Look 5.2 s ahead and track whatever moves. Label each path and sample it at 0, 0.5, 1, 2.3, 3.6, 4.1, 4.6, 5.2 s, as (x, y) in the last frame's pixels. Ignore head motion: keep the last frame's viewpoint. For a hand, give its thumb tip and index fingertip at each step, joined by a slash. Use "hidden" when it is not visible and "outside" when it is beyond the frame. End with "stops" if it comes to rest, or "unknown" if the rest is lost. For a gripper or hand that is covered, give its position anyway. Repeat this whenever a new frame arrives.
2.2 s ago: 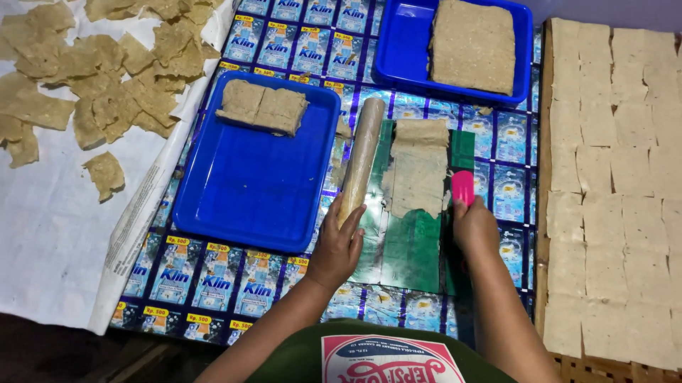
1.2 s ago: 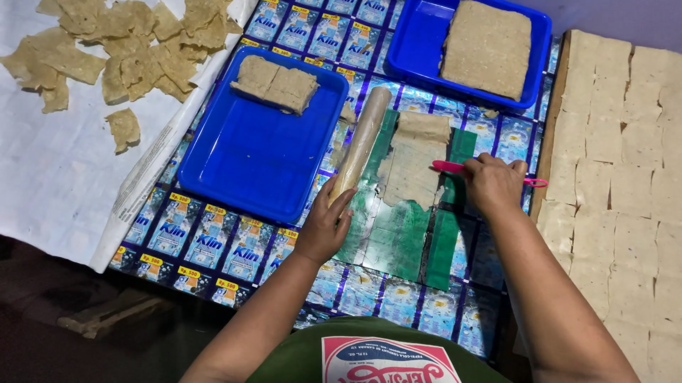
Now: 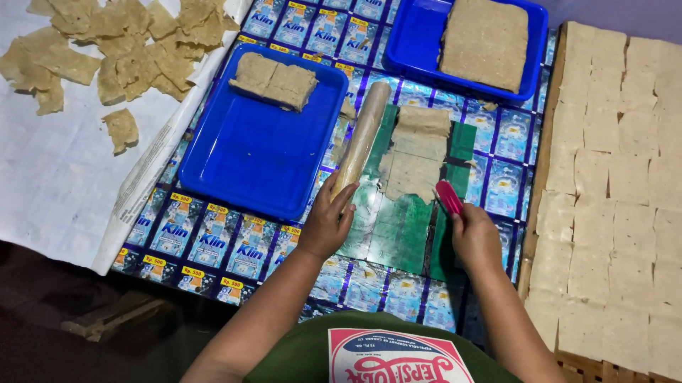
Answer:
pink spatula: (455, 209) (488, 203) (465, 195) (451, 212) (475, 210) (478, 221) (493, 211) (493, 211)
thin cut dough square: hidden hidden hidden hidden (418, 173) (402, 144) (437, 202) (605, 321)
left hand: (352, 206)/(359, 184) (353, 208)/(360, 186) (352, 206)/(359, 184) (352, 210)/(358, 189) (433, 195)/(428, 170) (412, 144)/(402, 143) (435, 185)/(431, 184) (587, 290)/(558, 311)
right hand: (454, 219)/(459, 214) (475, 205)/(472, 201) (451, 198)/(448, 194) (454, 225)/(456, 217) (454, 193)/(453, 188) (454, 218)/(462, 196) (486, 210)/(461, 200) (653, 340)/(635, 330)

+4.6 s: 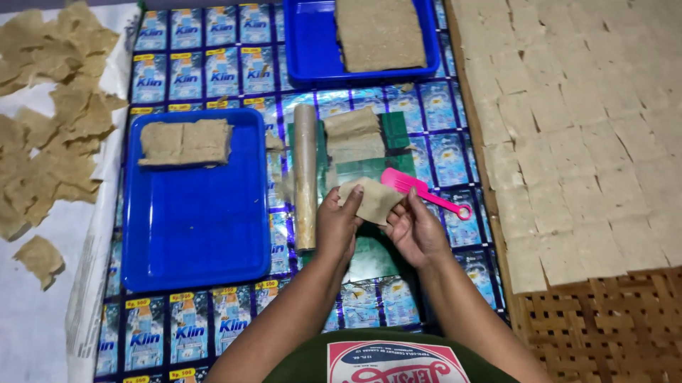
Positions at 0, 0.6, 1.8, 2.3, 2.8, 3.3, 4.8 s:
pink spatula: (425, 193) (425, 193) (425, 193) (425, 193) (440, 184) (450, 204) (449, 151)
thin cut dough square: (371, 200) (548, 246) outside outside hidden hidden hidden
left hand: (360, 188)/(357, 187) (521, 229)/(511, 253) (499, 250)/(501, 228) (500, 248)/(501, 227) (431, 229)/(432, 214) (345, 230)/(342, 209) (334, 231)/(330, 208)
right hand: (414, 191)/(391, 190) (590, 246)/(573, 244) outside outside (469, 207)/(473, 187) (462, 212)/(461, 204) (455, 171)/(468, 166)

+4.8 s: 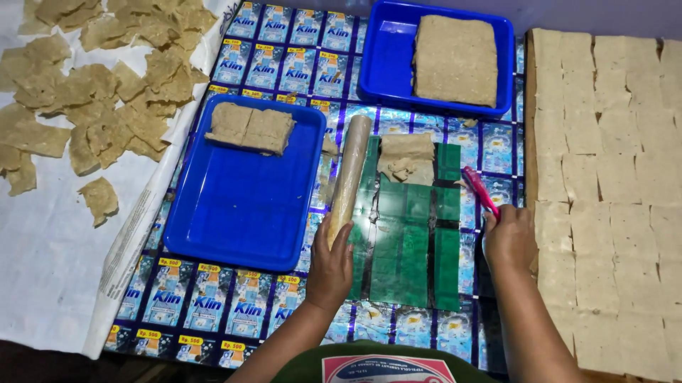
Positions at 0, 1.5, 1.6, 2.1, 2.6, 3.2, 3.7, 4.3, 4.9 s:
plastic-wrapped rolling pin: (348, 181) (348, 179) (349, 178) (352, 179) (417, 201) (409, 154) (405, 164) stops
pink spatula: (485, 197) hidden (511, 194) stops
beige dough sheet: (406, 159) (401, 146) (395, 153) (398, 153) (409, 151) stops
left hand: (350, 245)/(352, 222) (349, 243)/(352, 221) (350, 242)/(353, 220) (347, 236)/(329, 201) (377, 239)/(381, 198) (387, 132)/(376, 139) (381, 129)/(370, 142) (389, 117)/(371, 141) (379, 122)/(372, 140)
right hand: (486, 217)/(501, 215) (405, 157)/(399, 135) (398, 173)/(391, 140) (404, 169)/(405, 145) (478, 180)/(486, 159) (445, 132)/(456, 145) (446, 143)/(449, 159) (447, 139)/(453, 157) (449, 136)/(454, 153)

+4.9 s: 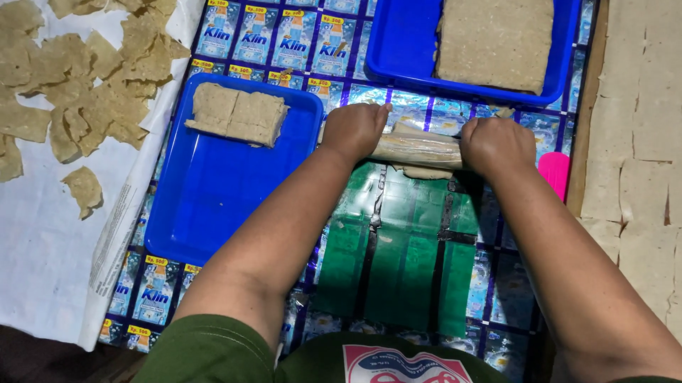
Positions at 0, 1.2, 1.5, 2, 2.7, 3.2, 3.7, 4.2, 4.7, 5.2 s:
plastic-wrapped rolling pin: (416, 150) (413, 188) (414, 163) (409, 177) (403, 214) (479, 155) (527, 171) (520, 166) (399, 191) (400, 152)
small dough scrap: (321, 139) (321, 139) (321, 139) (321, 139) (321, 139) (346, 158) (369, 176) (393, 194) (386, 187) (380, 180)
left hand: (386, 107)/(378, 124) (378, 171)/(371, 145) (381, 118)/(374, 87) (377, 158)/(374, 135) (370, 229)/(368, 195) (331, 142)/(330, 132) (333, 155)/(334, 140) (396, 191)/(397, 185) (380, 162)/(383, 132) (376, 111)/(369, 76)
right hand: (476, 123)/(481, 141) (442, 186)/(474, 149) (458, 131)/(480, 93) (445, 165)/(462, 131) (434, 236)/(457, 198) (478, 217)/(505, 205) (508, 232)/(531, 227) (504, 229)/(520, 221) (421, 217)/(433, 186) (427, 137)/(449, 102)

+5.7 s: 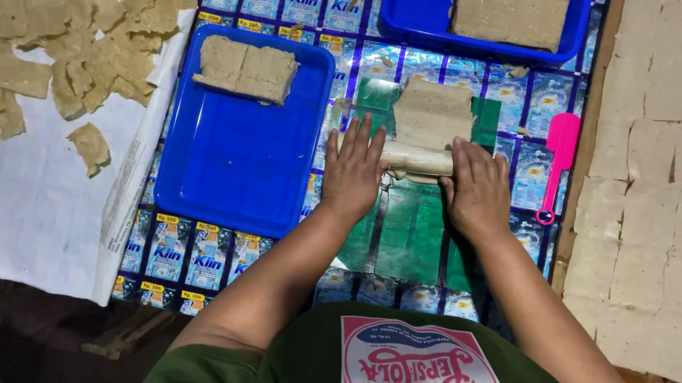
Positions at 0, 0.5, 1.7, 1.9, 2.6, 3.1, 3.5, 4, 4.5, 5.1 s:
plastic-wrapped rolling pin: (416, 161) (417, 182) (412, 195) (419, 206) (456, 231) (417, 197) (415, 178) (423, 145) (424, 177) (417, 228)
left hand: (388, 162)/(383, 129) (394, 161)/(391, 127) (404, 136)/(417, 101) (423, 152)/(439, 126) (491, 155)/(495, 125) (392, 175)/(384, 155) (392, 148)/(384, 121) (399, 81)/(384, 45) (399, 155)/(392, 121) (381, 248)/(380, 211)
right hand: (439, 178)/(455, 140) (442, 197)/(476, 164) (424, 239)/(444, 200) (422, 251)/(449, 218) (452, 289)/(476, 265) (445, 213)/(447, 186) (443, 168)/(462, 142) (461, 88)/(484, 48) (456, 166)/(475, 133) (440, 261)/(464, 225)

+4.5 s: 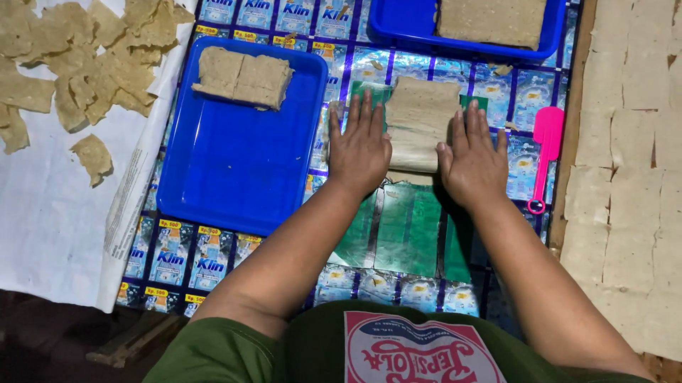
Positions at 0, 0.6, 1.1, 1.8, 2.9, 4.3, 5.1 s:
plastic-wrapped rolling pin: (411, 157) (405, 204) (410, 161) (415, 102) (426, 188) (357, 135) (356, 130)
pink spatula: (543, 159) (543, 159) (543, 159) (543, 159) (548, 151) (453, 202) (461, 157)
left hand: (386, 136)/(379, 105) (372, 225)/(370, 190) (390, 142)/(387, 112) (388, 30)/outside (388, 201)/(384, 167) (369, 198)/(369, 171) (369, 197)/(369, 169)
right hand: (440, 145)/(458, 114) (429, 237)/(450, 201) (444, 157)/(472, 125) (460, 33)/outside (523, 164)/(527, 163) (447, 204)/(457, 202) (457, 154)/(468, 153)

